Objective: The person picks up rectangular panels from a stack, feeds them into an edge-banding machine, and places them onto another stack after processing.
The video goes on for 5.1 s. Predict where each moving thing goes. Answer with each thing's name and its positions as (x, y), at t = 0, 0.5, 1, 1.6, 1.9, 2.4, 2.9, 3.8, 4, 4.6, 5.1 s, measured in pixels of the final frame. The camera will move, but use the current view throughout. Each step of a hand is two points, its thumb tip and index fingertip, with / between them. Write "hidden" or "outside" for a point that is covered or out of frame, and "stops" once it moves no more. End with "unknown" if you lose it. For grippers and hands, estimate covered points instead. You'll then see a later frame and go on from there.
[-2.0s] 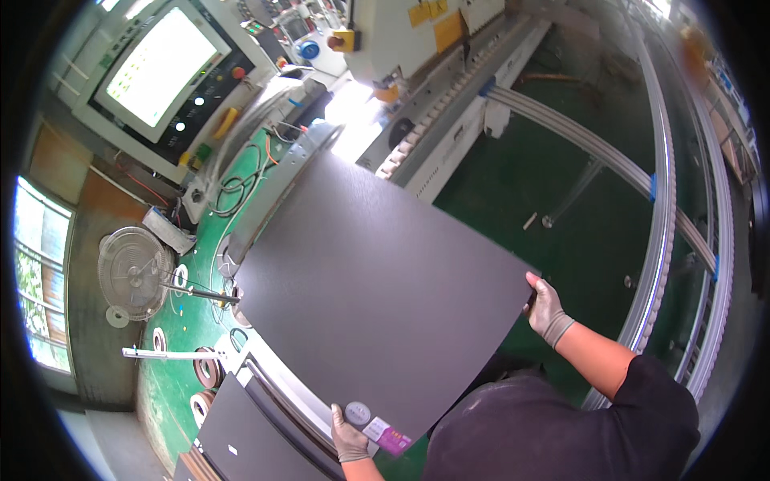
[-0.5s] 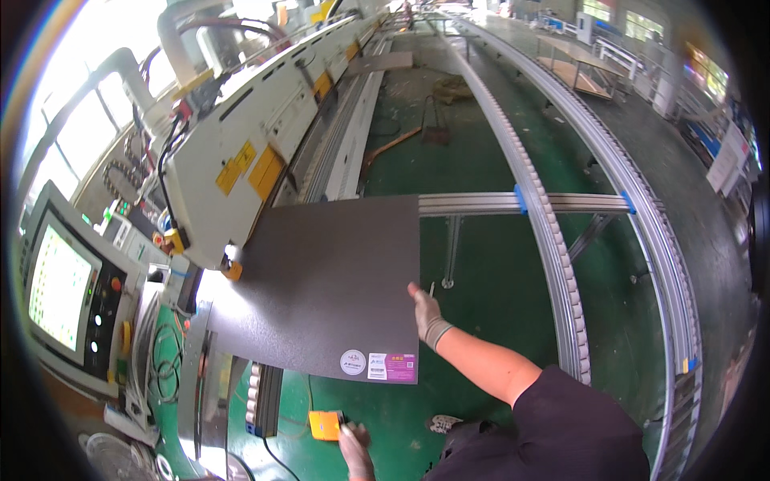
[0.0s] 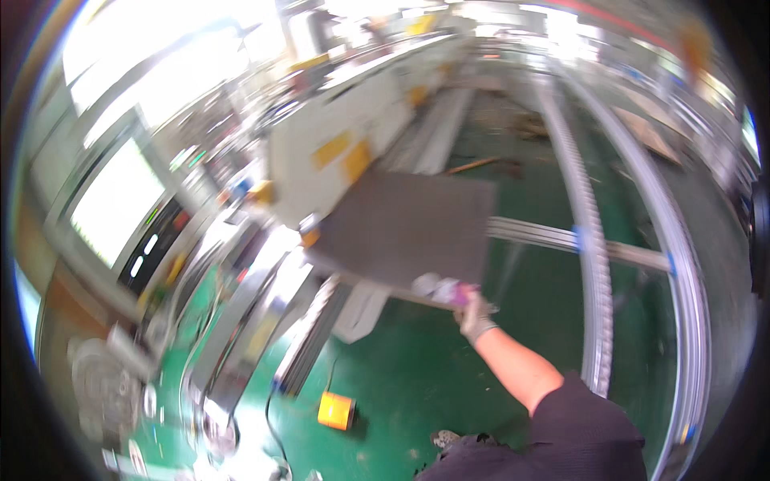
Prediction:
dark grey panel with purple sticker: (407, 234) (454, 171) (500, 107) stops
large dark grey panel with small white label: outside outside outside outside outside outside outside (312, 456) (325, 437) (334, 435) (350, 433)
right hand: (472, 286)/(469, 293) (425, 460)/(424, 453) (377, 471)/(379, 461) outside/(254, 480) outside/(239, 466) (317, 452)/(326, 441) (332, 471)/(356, 469) (422, 379)/(436, 385) (437, 357)/(451, 365) (499, 345)/(499, 351) outside

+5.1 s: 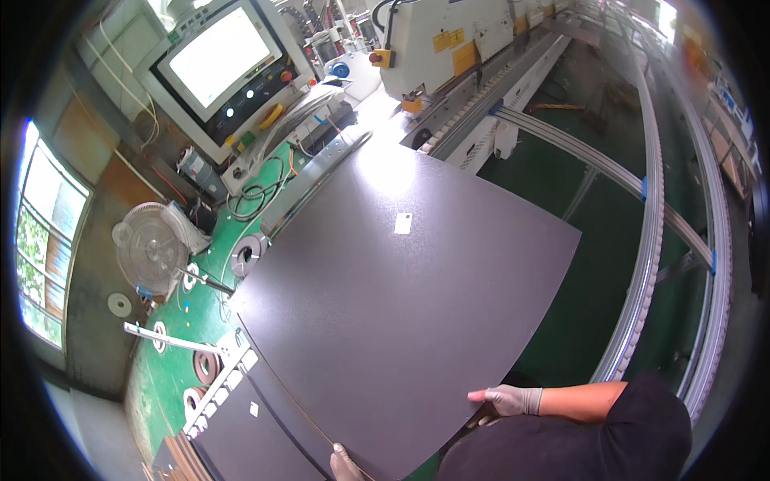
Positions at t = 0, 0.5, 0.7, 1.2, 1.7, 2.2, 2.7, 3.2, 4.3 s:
large dark grey panel with small white label: (399, 295) (406, 265) (417, 254) (434, 224) (468, 184) (488, 160) (515, 140) (546, 131) hidden
left hand: (336, 445)/(348, 443) (335, 416)/(350, 416) (349, 408)/(362, 411) (393, 372)/(402, 379) (430, 308)/(442, 314) (403, 267)/(390, 260) (397, 228)/(383, 228) (400, 251)/(394, 253) (395, 224)/(379, 220)
right hand: (475, 387)/(469, 410) (458, 368)/(450, 375) (477, 348)/(468, 353) (512, 296)/(501, 301) (535, 241)/(518, 255) (549, 248)/(524, 261) (593, 204)/(583, 217) (620, 182)/(615, 194) (389, 199)/(387, 197)

